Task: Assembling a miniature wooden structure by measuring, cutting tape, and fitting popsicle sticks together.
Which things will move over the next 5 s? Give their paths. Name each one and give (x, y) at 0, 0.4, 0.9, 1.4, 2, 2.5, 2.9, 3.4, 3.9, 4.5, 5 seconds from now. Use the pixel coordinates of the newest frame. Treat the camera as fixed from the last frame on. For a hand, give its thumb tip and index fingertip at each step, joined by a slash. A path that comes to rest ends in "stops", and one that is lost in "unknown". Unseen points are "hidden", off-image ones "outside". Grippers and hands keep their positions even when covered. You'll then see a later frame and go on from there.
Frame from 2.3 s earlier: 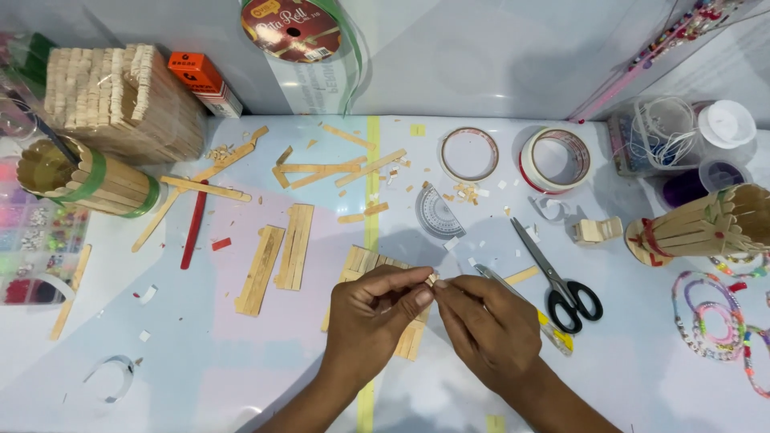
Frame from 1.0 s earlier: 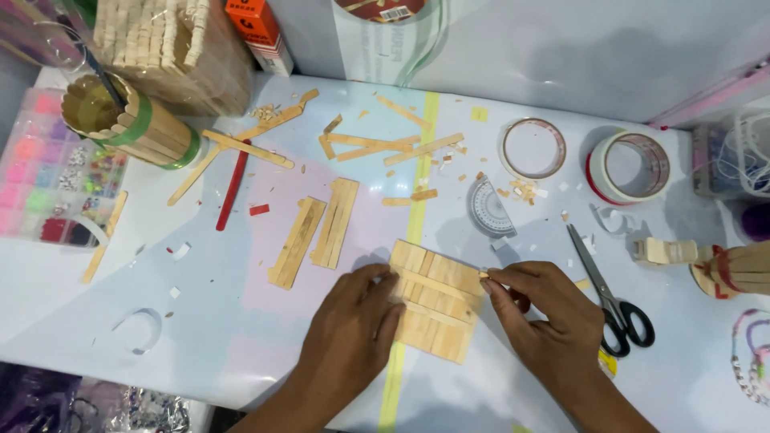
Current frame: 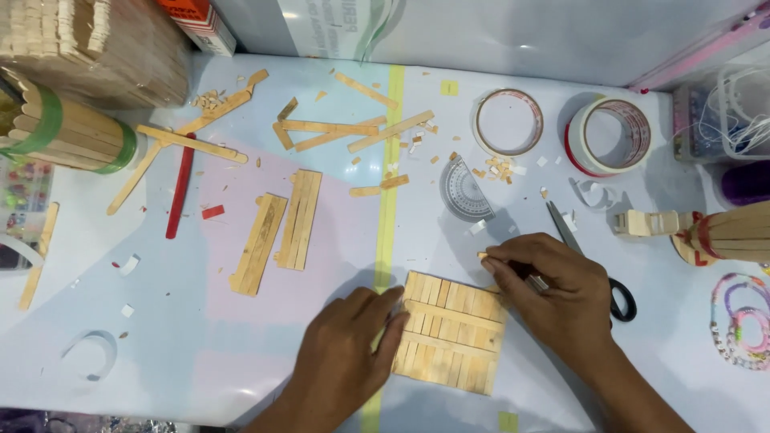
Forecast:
wide popsicle-stick panel with two crossbars: (449, 332) (441, 336) (446, 346) (453, 338) (441, 353) (448, 347) (431, 302) (415, 278) (431, 267) (417, 282) (416, 286)
tiny wooden stick piece: (482, 255) (443, 282) (421, 283) (440, 274) (473, 310) (501, 340) (495, 293) (393, 261) (381, 310) (384, 280) (387, 256)
left hand: (402, 315)/(402, 289) (387, 292)/(393, 274) (418, 319)/(409, 302) (422, 313)/(414, 311) (422, 345)/(399, 287) (414, 354)/(396, 299) (393, 292)/(386, 248) (391, 272)/(388, 230) (386, 271)/(380, 237) (380, 269)/(385, 246) (384, 274)/(390, 248)
right hand: (490, 263)/(488, 255) (449, 291)/(448, 283) (430, 292)/(427, 280) (447, 279)/(446, 273) (454, 354)/(453, 342) (503, 350)/(506, 332) (500, 306)/(505, 293) (400, 259)/(398, 250) (391, 304)/(385, 306) (409, 270)/(404, 265) (396, 260)/(394, 251)

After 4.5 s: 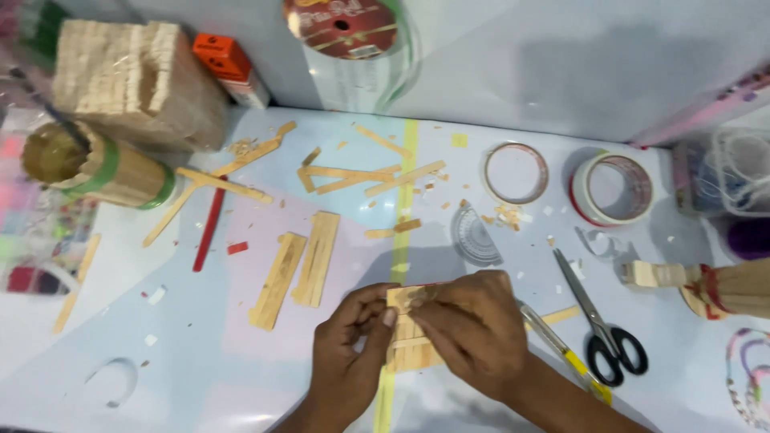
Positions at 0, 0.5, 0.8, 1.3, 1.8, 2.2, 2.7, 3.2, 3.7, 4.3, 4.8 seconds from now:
tiny wooden stick piece: (396, 324) (399, 301) stops
right hand: (420, 315)/(415, 310) (408, 305)/(406, 296) (406, 303)/(406, 293) (405, 304)/(406, 292) (404, 303)/(405, 292) (405, 303)/(404, 292) stops

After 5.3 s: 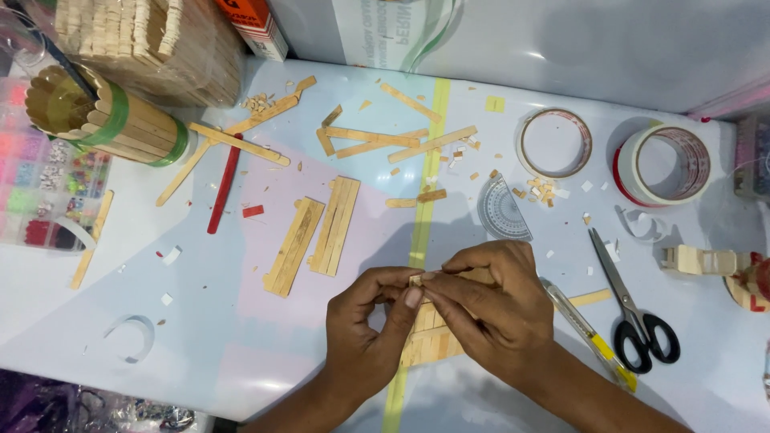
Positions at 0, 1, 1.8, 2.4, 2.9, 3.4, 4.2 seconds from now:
wide popsicle-stick panel with two crossbars: (450, 316) (453, 307) (449, 300) stops
tiny wooden stick piece: (416, 280) (400, 268) (390, 264) stops
left hand: (416, 291)/(422, 278) (395, 279)/(403, 265) (387, 275)/(392, 259) (383, 273)/(392, 257) (386, 272)/(394, 256) (385, 275)/(395, 261) (387, 271)/(395, 264)
right hand: (429, 286)/(424, 276) (509, 232)/(502, 212) (504, 272)/(499, 244) (518, 269)/(517, 257) stops

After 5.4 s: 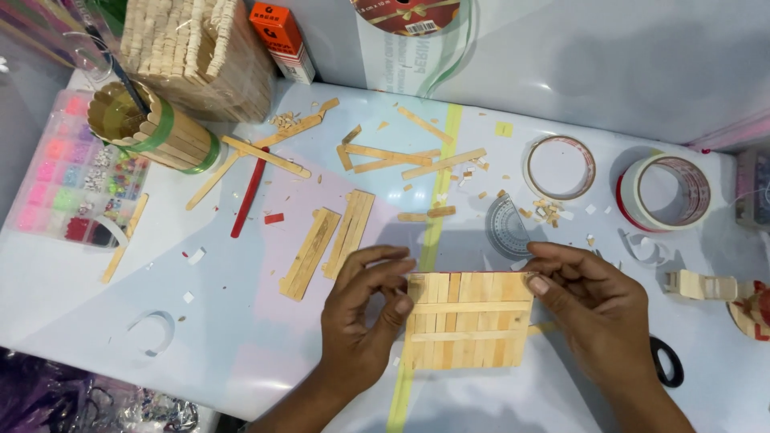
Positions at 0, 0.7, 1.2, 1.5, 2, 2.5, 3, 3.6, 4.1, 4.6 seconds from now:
wide popsicle-stick panel with two crossbars: (469, 320) (468, 324) (468, 325) (469, 318) (470, 325) (470, 317) (475, 315) (400, 293) (267, 276) (328, 293)
tiny wooden stick piece: (414, 278) (414, 285) (415, 287) (416, 285) (414, 299) (413, 288) (417, 286) (290, 267) (176, 251) (256, 255)
left hand: (405, 297)/(412, 264) (380, 291)/(420, 279) (379, 285)/(418, 280) (384, 276)/(410, 268) (404, 295)/(418, 296) (417, 295)/(421, 287) (419, 291)/(423, 284) (342, 275)/(324, 243) (186, 256)/(166, 225) (273, 265)/(253, 230)
right hand: (533, 284)/(533, 249) (532, 289)/(535, 249) (533, 289)/(537, 250) (535, 287)/(539, 251) (533, 293)/(537, 253) (537, 290)/(542, 248) (536, 289)/(541, 251) (508, 248)/(505, 226) (341, 227)/(333, 225) (407, 229)/(398, 232)

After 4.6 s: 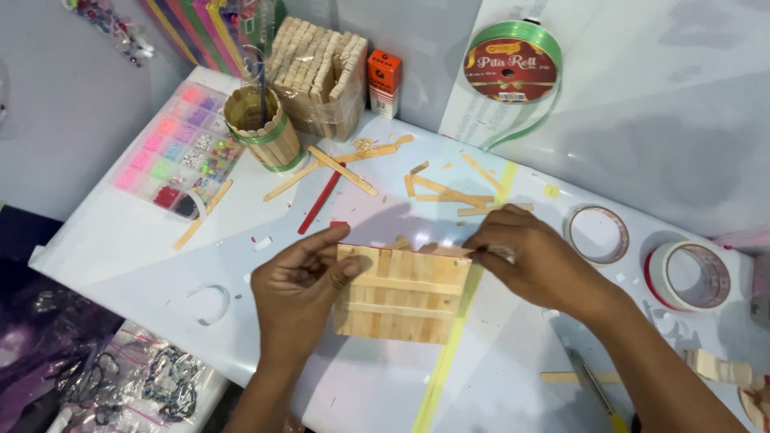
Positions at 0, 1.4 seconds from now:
wide popsicle-stick panel with two crossbars: (399, 295) (450, 324)
left hand: (360, 260)/(345, 228) (439, 287)/(432, 265)
right hand: (471, 256)/(461, 256) (493, 296)/(487, 287)

